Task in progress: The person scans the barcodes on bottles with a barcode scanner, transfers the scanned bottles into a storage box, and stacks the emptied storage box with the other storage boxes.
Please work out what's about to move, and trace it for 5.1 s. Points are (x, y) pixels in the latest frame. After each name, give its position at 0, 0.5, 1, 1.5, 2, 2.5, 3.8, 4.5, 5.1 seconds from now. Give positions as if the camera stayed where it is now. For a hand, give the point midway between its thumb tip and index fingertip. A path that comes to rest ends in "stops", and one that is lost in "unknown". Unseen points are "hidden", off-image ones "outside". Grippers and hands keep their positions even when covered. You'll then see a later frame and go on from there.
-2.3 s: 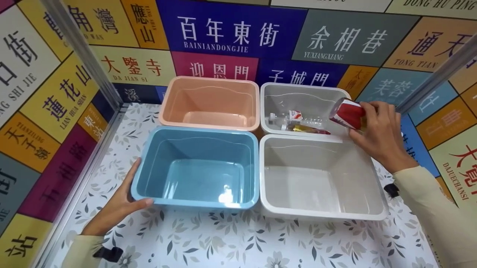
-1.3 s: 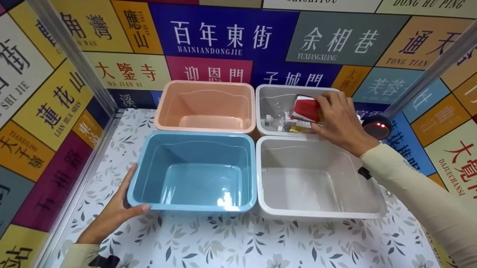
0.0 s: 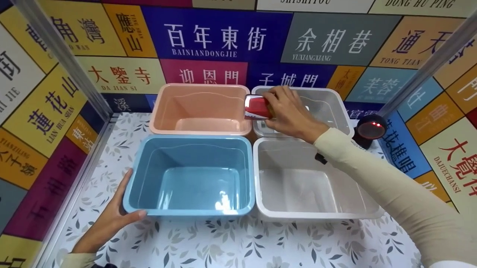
tea bottle with red and gold label: (261, 107) (245, 107) (240, 104) (234, 105) (219, 110) (214, 110) (206, 114) stops
right hand: (267, 105) (253, 105) (248, 103) (242, 106) (229, 108) (223, 109) (214, 115) stops

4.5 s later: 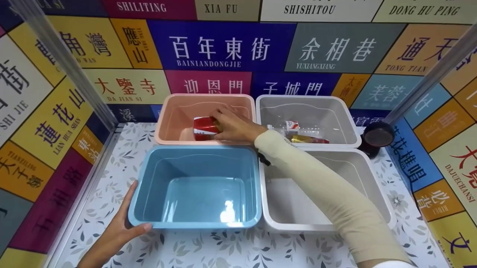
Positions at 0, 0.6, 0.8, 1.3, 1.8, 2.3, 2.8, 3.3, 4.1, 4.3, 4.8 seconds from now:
tea bottle with red and gold label: (208, 127) (211, 128) (217, 134) stops
left hand: (149, 194) (149, 194) (149, 194) (148, 193) (145, 182) (158, 174) (170, 168) (186, 162) (212, 151) (219, 148) (240, 145)
right hand: (215, 126) (217, 125) (218, 123) (226, 124) (252, 122) (284, 120) (308, 123) (325, 134) (337, 141) (338, 142) unknown

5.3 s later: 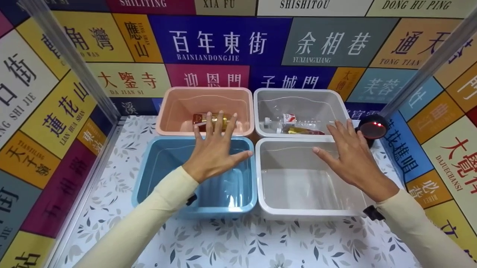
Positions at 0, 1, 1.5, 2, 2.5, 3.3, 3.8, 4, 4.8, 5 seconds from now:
left hand: (249, 129) (269, 128) (266, 127) stops

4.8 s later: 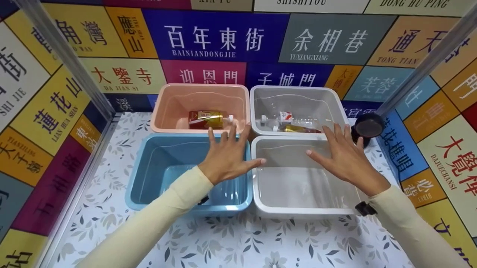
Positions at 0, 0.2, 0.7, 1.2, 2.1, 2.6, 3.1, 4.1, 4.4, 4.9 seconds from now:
white plastic storage box: (313, 175) (313, 175) (313, 175) (313, 175) (313, 175) (319, 177) (331, 176) (337, 162) (337, 158) (331, 151)
left hand: (262, 138) (265, 146) (264, 165) (266, 178) (264, 187) (267, 184) (273, 176) (270, 156) (267, 152) (257, 149)
right hand: (320, 136) (328, 142) (344, 159) (354, 170) (370, 175) (380, 176) (394, 174) (420, 158) (421, 156) (421, 150)

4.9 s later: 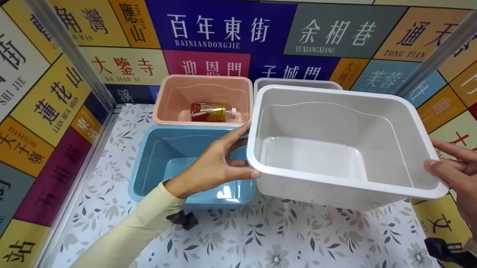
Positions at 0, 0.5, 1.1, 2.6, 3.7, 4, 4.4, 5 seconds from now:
white plastic storage box: (339, 145) (321, 138) (295, 136) (222, 136) (191, 136) (187, 140) (190, 146) (191, 152)
left hand: (263, 142) (244, 136) (222, 138) (148, 146) (115, 149) (114, 152) (120, 156) (128, 162)
right hand: (429, 145) (408, 134) (377, 131) (303, 127) (273, 129) (267, 133) (264, 142) (260, 151)

